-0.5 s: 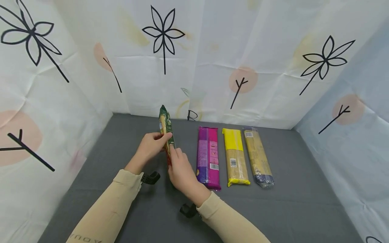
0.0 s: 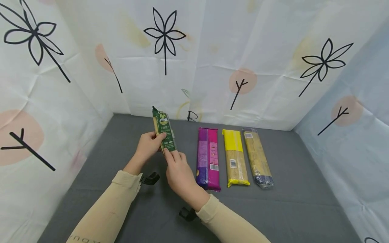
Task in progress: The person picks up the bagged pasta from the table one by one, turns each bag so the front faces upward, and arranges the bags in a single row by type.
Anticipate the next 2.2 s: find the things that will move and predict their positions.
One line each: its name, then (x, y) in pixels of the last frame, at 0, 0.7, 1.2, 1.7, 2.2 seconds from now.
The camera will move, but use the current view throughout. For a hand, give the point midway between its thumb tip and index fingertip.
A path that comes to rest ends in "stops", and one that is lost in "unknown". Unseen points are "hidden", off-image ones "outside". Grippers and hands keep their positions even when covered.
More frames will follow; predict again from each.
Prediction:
green spaghetti bag: (167, 142) (169, 145) (171, 151) (173, 153) (176, 156)
left hand: (164, 134) (163, 133) (164, 133) (169, 138) (168, 147)
right hand: (165, 158) (171, 160) (179, 157) (180, 158) (182, 159)

